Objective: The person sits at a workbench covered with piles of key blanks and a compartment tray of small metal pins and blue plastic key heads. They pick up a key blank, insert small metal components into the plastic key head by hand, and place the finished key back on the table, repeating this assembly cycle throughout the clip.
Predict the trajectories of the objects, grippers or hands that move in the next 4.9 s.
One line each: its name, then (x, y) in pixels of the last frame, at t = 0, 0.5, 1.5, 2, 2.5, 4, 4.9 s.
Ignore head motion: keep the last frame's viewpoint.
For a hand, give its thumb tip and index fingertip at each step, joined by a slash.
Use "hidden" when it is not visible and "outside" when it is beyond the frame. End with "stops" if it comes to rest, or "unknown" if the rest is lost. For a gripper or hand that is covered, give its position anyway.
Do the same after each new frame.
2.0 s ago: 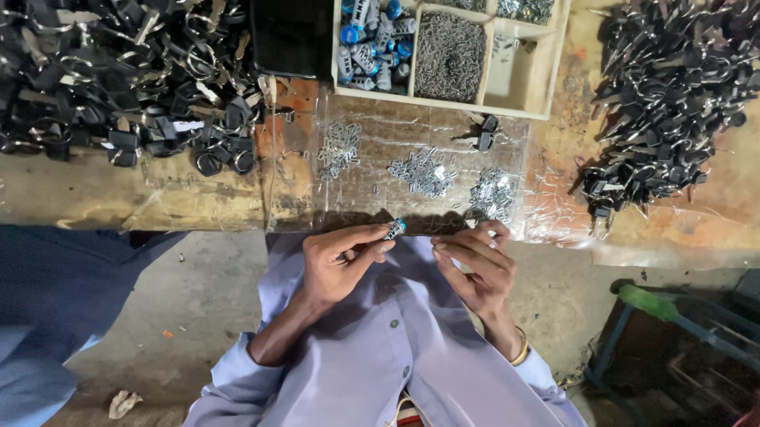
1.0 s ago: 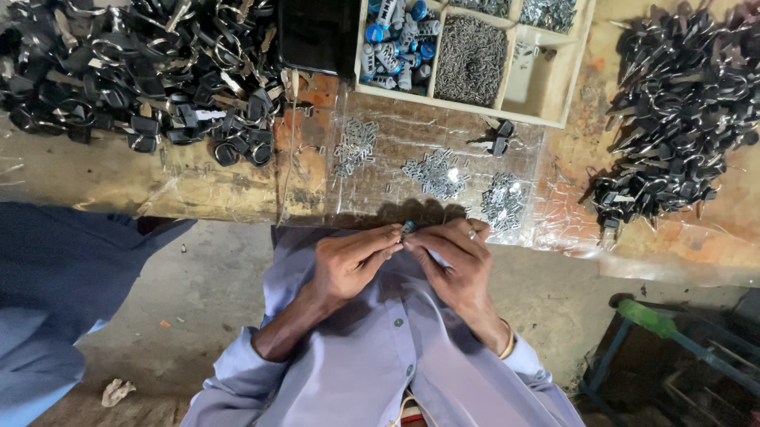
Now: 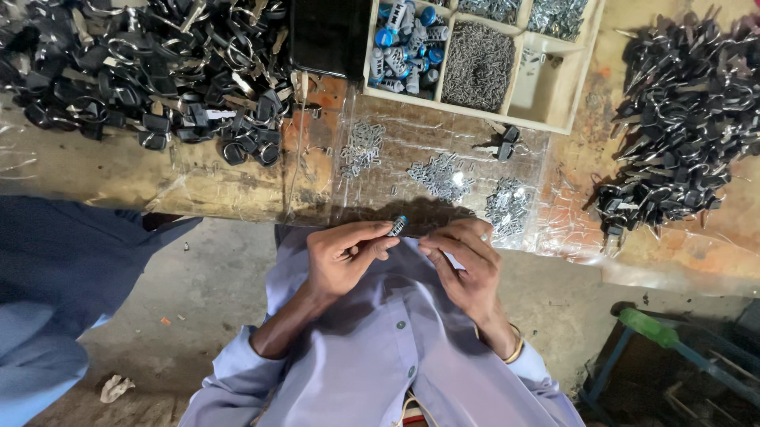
blue-capped lock cylinder: (398, 225) (402, 230) (402, 238) (425, 252) hidden hidden hidden
black-headed keys on a ring: (505, 142) (505, 142) (463, 231) hidden hidden hidden hidden
black-headed keys on a ring: hidden hidden hidden hidden hidden (581, 173) (511, 143)
left hand: (386, 241)/(387, 222) (391, 247)/(392, 234) (391, 237)/(400, 225) (413, 254)/(411, 234) (416, 253)/(411, 227) (401, 46)/(420, 23) (471, 77)/(474, 54)
right hand: (420, 249)/(424, 240) (407, 251)/(419, 220) (444, 240)/(446, 224) (452, 254)/(442, 240) outside (537, 162)/(550, 157) (514, 116)/(521, 100)

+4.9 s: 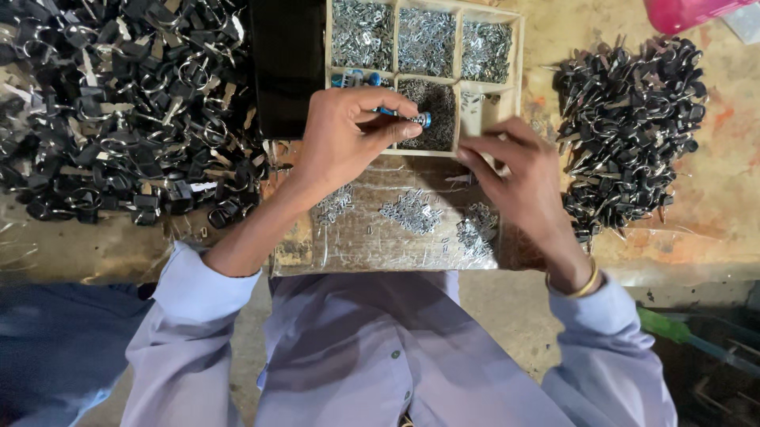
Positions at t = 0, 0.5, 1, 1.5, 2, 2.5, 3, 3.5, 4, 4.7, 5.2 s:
right hand: (461, 154)/(464, 140) (441, 117)/(436, 100) (435, 109)/(434, 97) (429, 117)/(429, 104) (431, 115)/(425, 104) (433, 110)/(427, 102) (428, 117)/(426, 105) (442, 101)/(440, 89) (438, 108)/(442, 98) (421, 122)/(416, 110) (431, 128)/(437, 111)

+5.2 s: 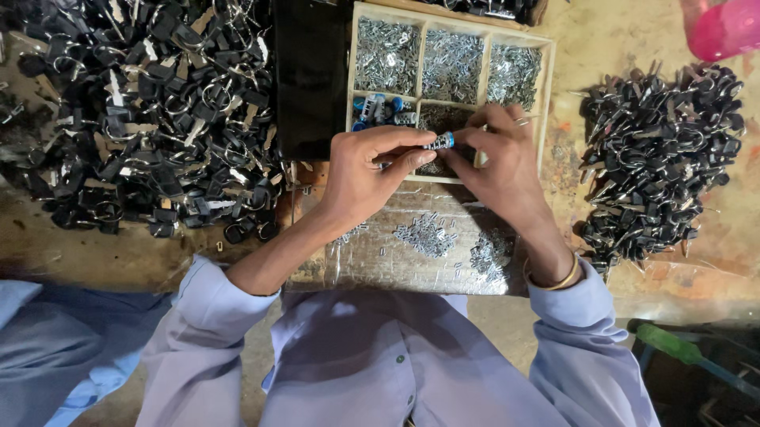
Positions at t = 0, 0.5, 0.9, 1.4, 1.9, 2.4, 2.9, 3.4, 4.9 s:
blue-capped lock cylinder: (441, 142) (441, 145) (443, 147) (438, 149) stops
left hand: (427, 155)/(432, 135) (427, 155)/(436, 132) (429, 157)/(436, 134) (432, 158)/(431, 141) (432, 160)/(430, 146) (432, 162)/(430, 147) (430, 167)/(432, 152) stops
right hand: (451, 155)/(458, 139) (460, 139)/(461, 123) (460, 143)/(458, 128) (447, 153)/(444, 140) (445, 155)/(439, 139) (451, 148)/(448, 137) (452, 161)/(445, 146) (460, 162)/(451, 151) (455, 156)/(454, 146)

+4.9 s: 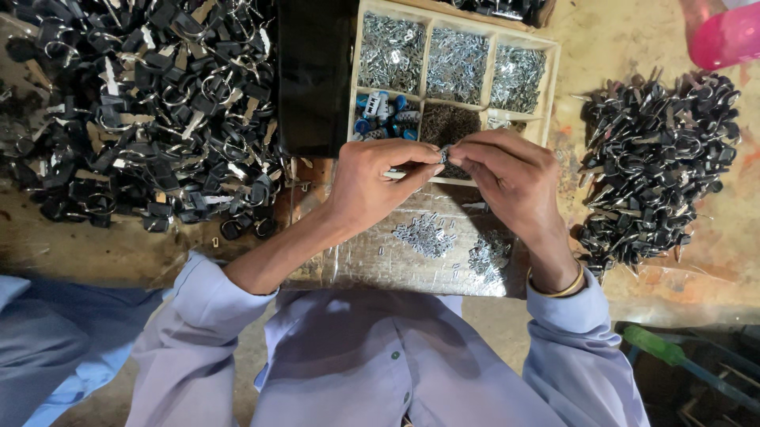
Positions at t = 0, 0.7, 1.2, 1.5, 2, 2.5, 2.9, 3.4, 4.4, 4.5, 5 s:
blue-capped lock cylinder: (444, 154) (442, 156) (444, 152) (448, 152) (441, 163) (359, 252) (385, 284) (386, 283) (371, 277) stops
blue-capped lock cylinder: hidden hidden (388, 170) (390, 169) (369, 227) (351, 278) (338, 315) hidden hidden hidden hidden
left hand: (434, 168)/(435, 156) (435, 170)/(436, 155) (432, 166)/(434, 150) (433, 166)/(435, 150) (427, 176)/(423, 161) (352, 261)/(347, 240) (379, 298)/(377, 279) (378, 297)/(376, 279) (366, 293)/(362, 273) stops
right hand: (458, 157)/(458, 147) (458, 160)/(454, 149) (462, 153)/(456, 141) (488, 141)/(481, 115) (478, 222)/(486, 217) (389, 308)/(386, 293) (409, 291)/(408, 282) (404, 286)/(406, 279) (363, 272)/(350, 249) (373, 273)/(357, 252) (402, 314)/(388, 305)

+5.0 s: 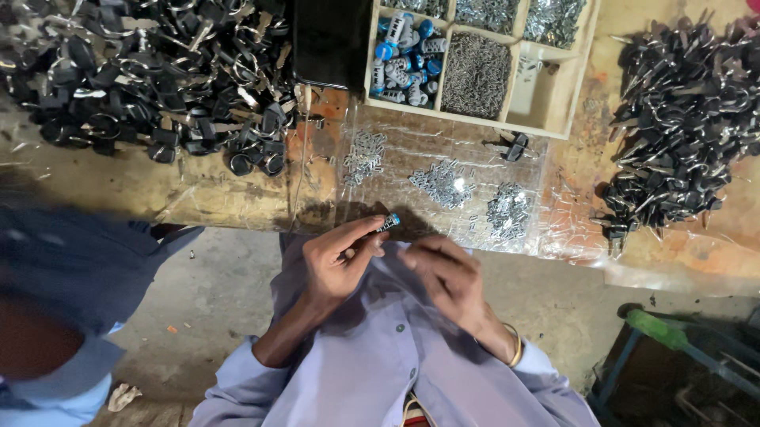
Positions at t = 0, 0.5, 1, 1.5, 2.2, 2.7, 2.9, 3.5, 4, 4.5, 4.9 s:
blue-capped lock cylinder: (387, 223) (391, 222) (356, 221) (361, 222) (412, 234) (417, 235) (419, 236) (417, 236) (414, 235) stops
left hand: (379, 239)/(378, 217) (376, 238)/(379, 223) (349, 236)/(345, 218) (354, 238)/(349, 219) (401, 248)/(403, 227) (404, 248)/(405, 232) (408, 250)/(409, 238) (404, 251)/(406, 231) stops
right hand: (416, 263)/(402, 252) (401, 235)/(406, 217) (382, 223)/(398, 187) (378, 226)/(388, 190) (437, 241)/(440, 233) (423, 243)/(443, 237) (433, 249)/(438, 239) (443, 253)/(447, 246) (446, 233)/(449, 228) (436, 254)/(438, 246) (427, 245)/(424, 233)

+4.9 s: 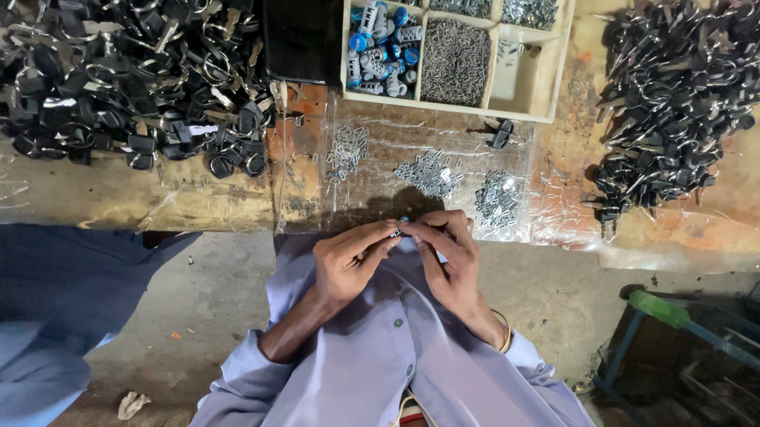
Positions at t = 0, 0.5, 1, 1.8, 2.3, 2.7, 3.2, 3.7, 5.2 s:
blue-capped lock cylinder: (399, 228) (409, 231) (410, 240) (401, 227) (380, 226) (385, 223) (393, 225) (391, 228) (400, 245)
left hand: (390, 241)/(389, 223) (395, 248)/(399, 235) (393, 251)/(399, 237) (385, 242)/(388, 229) (372, 241)/(369, 222) (378, 241)/(375, 220) (376, 243)/(379, 225) (381, 241)/(377, 224) (392, 259)/(395, 247)
right hand: (416, 238)/(412, 226) (416, 247)/(421, 239) (456, 248)/(467, 233) (406, 242)/(417, 230) (406, 237)/(424, 208) (418, 247)/(421, 239) (397, 240)/(404, 228) (413, 229)/(417, 211) (397, 262)/(406, 238)

